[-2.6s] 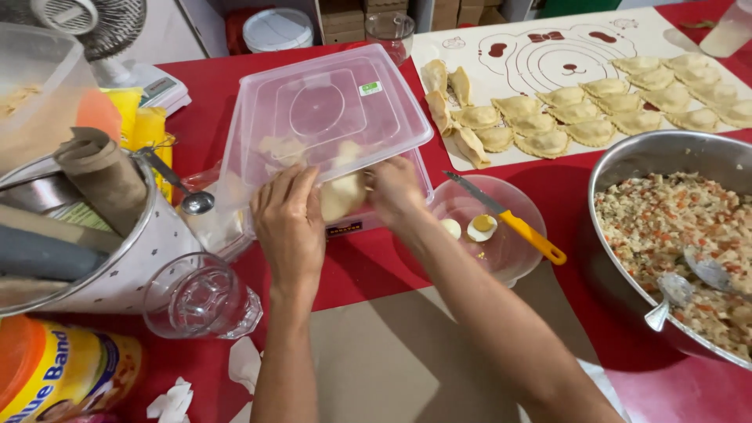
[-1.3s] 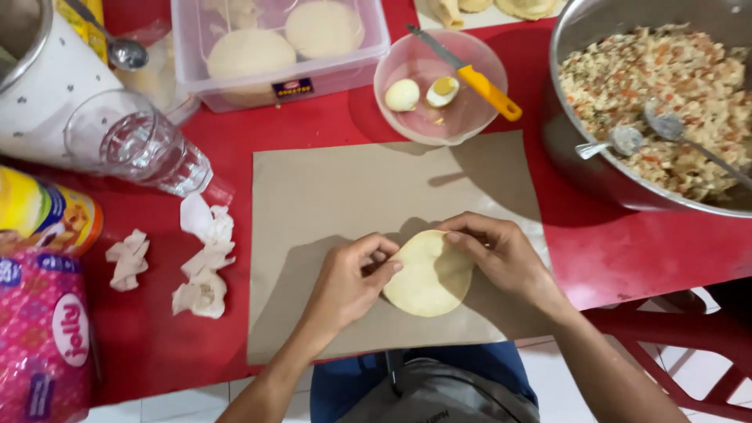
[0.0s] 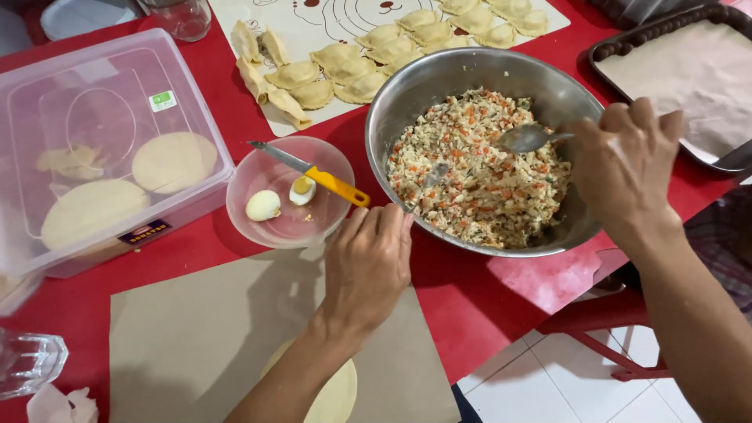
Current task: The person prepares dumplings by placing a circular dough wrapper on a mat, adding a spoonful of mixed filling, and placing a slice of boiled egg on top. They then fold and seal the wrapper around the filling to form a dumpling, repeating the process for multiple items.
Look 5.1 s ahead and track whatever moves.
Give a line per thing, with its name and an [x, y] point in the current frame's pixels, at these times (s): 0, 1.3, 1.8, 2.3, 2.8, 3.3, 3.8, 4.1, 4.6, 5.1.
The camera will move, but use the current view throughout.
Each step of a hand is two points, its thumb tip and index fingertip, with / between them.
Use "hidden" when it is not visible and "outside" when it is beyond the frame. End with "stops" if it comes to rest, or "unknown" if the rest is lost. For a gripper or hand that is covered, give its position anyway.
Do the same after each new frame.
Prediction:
smaller metal spoon: [423, 192] [393, 200] [389, 202] [388, 206] [373, 220] [284, 330] [266, 339] [293, 378] [314, 381] [316, 384]
long metal spoon: [543, 137] [453, 182] [481, 183] [461, 208] [502, 187] [507, 180] [429, 277] [381, 325] stops
left hand: [409, 217]/[396, 237] [368, 237]/[353, 263] [349, 251]/[332, 281] [347, 254]/[333, 279] [306, 285]/[312, 298] [231, 398]/[256, 389] outside outside outside outside
right hand: [579, 145]/[570, 133] [477, 170]/[473, 178] [507, 180]/[511, 185] [494, 200]/[481, 211] [535, 197]/[529, 185] [534, 191]/[531, 176] [448, 292]/[437, 282] [394, 330]/[387, 335] [391, 331]/[376, 339] [400, 351]/[384, 350]

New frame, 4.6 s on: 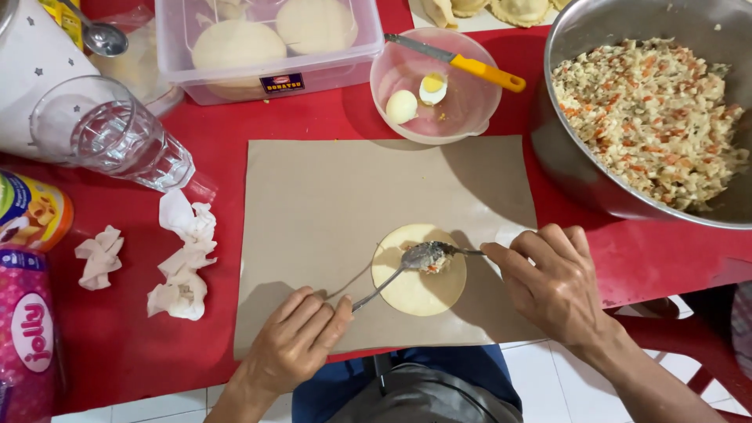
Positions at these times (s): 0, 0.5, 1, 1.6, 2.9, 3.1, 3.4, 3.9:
smaller metal spoon: [395, 274] [394, 277] [387, 272] [376, 273] [372, 276] [373, 282] stops
long metal spoon: [458, 250] [459, 254] [465, 269] [476, 264] [471, 266] [471, 268] [473, 274] [472, 283]
left hand: [345, 311]/[348, 301] [339, 311]/[343, 304] [325, 304]/[342, 304] [324, 316]/[327, 316] [327, 318]/[328, 316] stops
right hand: [506, 246]/[487, 249] [508, 267]/[491, 262] [529, 292]/[510, 288] [525, 277]/[516, 284] [532, 279]/[517, 287] [524, 281]/[516, 286] [532, 285]/[519, 293] [530, 291]/[514, 295]

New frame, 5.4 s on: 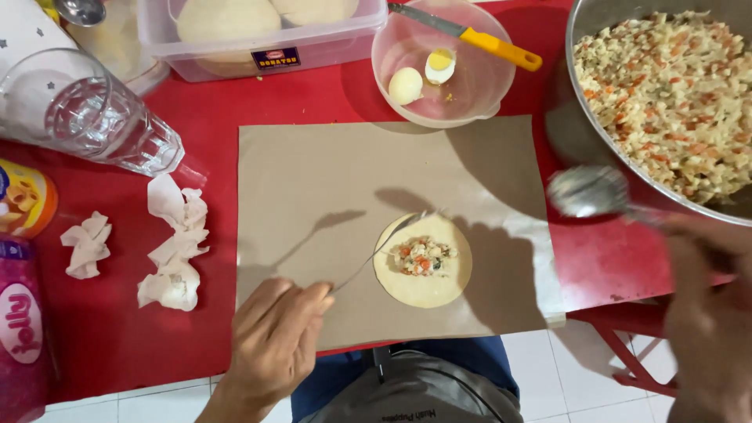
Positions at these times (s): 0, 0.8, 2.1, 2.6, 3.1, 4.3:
smaller metal spoon: [376, 251] [480, 209] [449, 241] [402, 270] [392, 266] [630, 130]
long metal spoon: [617, 204] [673, 71] [613, 193] [485, 249] [495, 261] [751, 141]
left hand: [326, 298]/[325, 289] [397, 253]/[418, 243] [377, 299]/[377, 281] [346, 309]/[345, 306] [337, 305]/[338, 301] [575, 145]/[564, 171]
right hand: [676, 238]/[665, 228] [709, 72]/[703, 67] [678, 191]/[657, 194] [545, 252]/[523, 255] [546, 278]/[544, 288] outside

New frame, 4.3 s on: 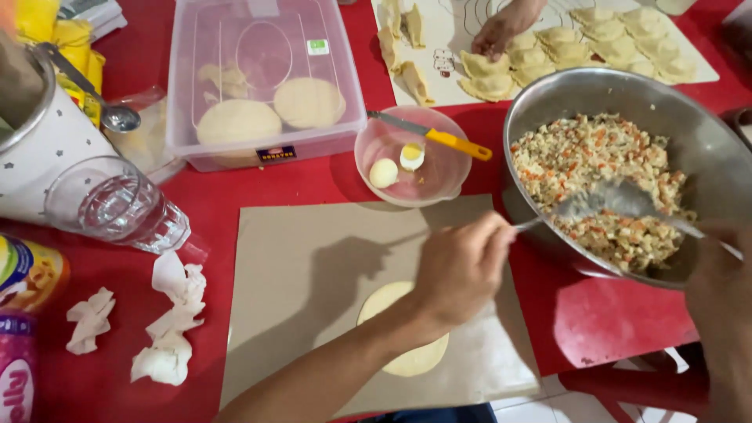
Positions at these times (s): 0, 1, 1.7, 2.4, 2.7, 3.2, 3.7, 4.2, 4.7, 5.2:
long metal spoon: [664, 219] [640, 212] stops
yellow-handled knife: [430, 134] [426, 131] [448, 142] [447, 150] [446, 167] [431, 154] [430, 153] [433, 152] [430, 156] [432, 159]
cut boiled egg piece: [411, 156] [411, 156] [428, 151] [417, 135] [414, 139] [414, 134] [412, 134] [415, 133] stops
left hand: [507, 230]/[504, 250] [411, 169]/[401, 148] [411, 161]/[421, 150] [423, 142]/[417, 129] [415, 147]/[414, 133] [416, 137]/[414, 127] [415, 136]/[412, 126] [418, 133]/[411, 121] [417, 136]/[410, 124] [418, 138]/[413, 129]
right hand: [714, 244]/[695, 232] [442, 143]/[445, 127] [458, 156]/[462, 144] [450, 175]/[456, 157] [454, 192]/[448, 161] [452, 196]/[439, 168] [453, 196]/[438, 167] stops

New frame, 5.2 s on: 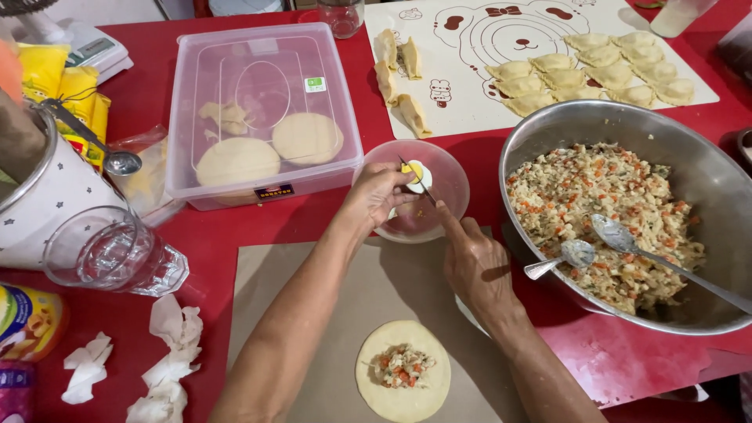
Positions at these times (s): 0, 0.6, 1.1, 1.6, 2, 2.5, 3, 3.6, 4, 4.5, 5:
yellow-handled knife: [431, 199] [449, 206] [452, 215] [439, 228] [459, 339] [443, 394] [464, 397] [453, 402] [434, 410] [433, 415] [430, 418]
cut boiled egg piece: [415, 176] [417, 186] [404, 181] [408, 195] [394, 301] [386, 362] [378, 386] [387, 377] stops
left hand: [418, 174]/[412, 164] [417, 178]/[419, 173] [411, 178]/[411, 164] [410, 196]/[410, 177] [400, 305]/[403, 273] [391, 369]/[387, 333] [385, 396]/[390, 371] [394, 393]/[396, 360] [392, 388]/[397, 355] [395, 394]/[401, 363] [392, 395]/[400, 365]
right hand: [459, 238]/[439, 210] [455, 226]/[449, 196] [462, 242]/[455, 208] [465, 272]/[453, 231] [475, 365]/[468, 331] outside/[456, 395] outside/[471, 387] outside/[461, 397] outside/[453, 418] outside/[451, 422] outside

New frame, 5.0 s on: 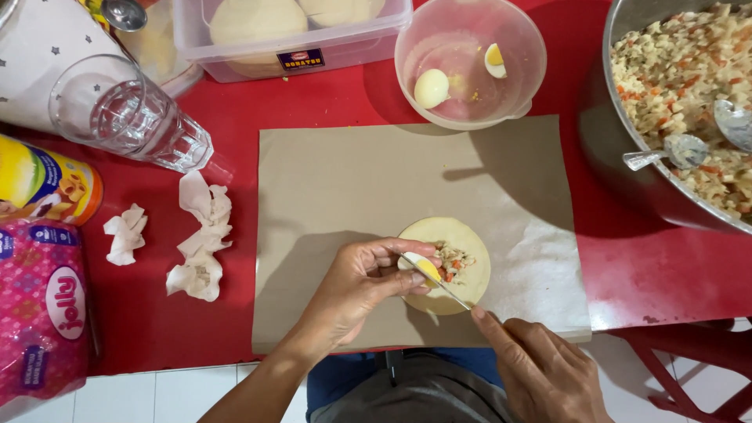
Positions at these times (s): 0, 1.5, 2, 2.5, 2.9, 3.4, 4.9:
yellow-handled knife: [464, 304] [468, 296] [477, 291] [479, 288] [485, 292] [488, 298] [498, 40]
cut boiled egg piece: [419, 267] [413, 272] [385, 274] [443, 118] [490, 81] [476, 98] [466, 87]
thin boiled egg slice: hidden [420, 267] [424, 258] [428, 249] [433, 252] [432, 262] [431, 259]
left hand: [425, 279]/[435, 253] [422, 279]/[425, 249] [393, 280]/[399, 257] [456, 129]/[466, 104] [493, 90]/[505, 79] [475, 106]/[469, 95] [415, 231]/[424, 227]
right hand: [505, 336]/[483, 313] [506, 312]/[474, 300] [499, 315]/[486, 280] [502, 311]/[484, 273] [508, 316]/[493, 274] [511, 316]/[501, 292] [499, 100]/[499, 100]

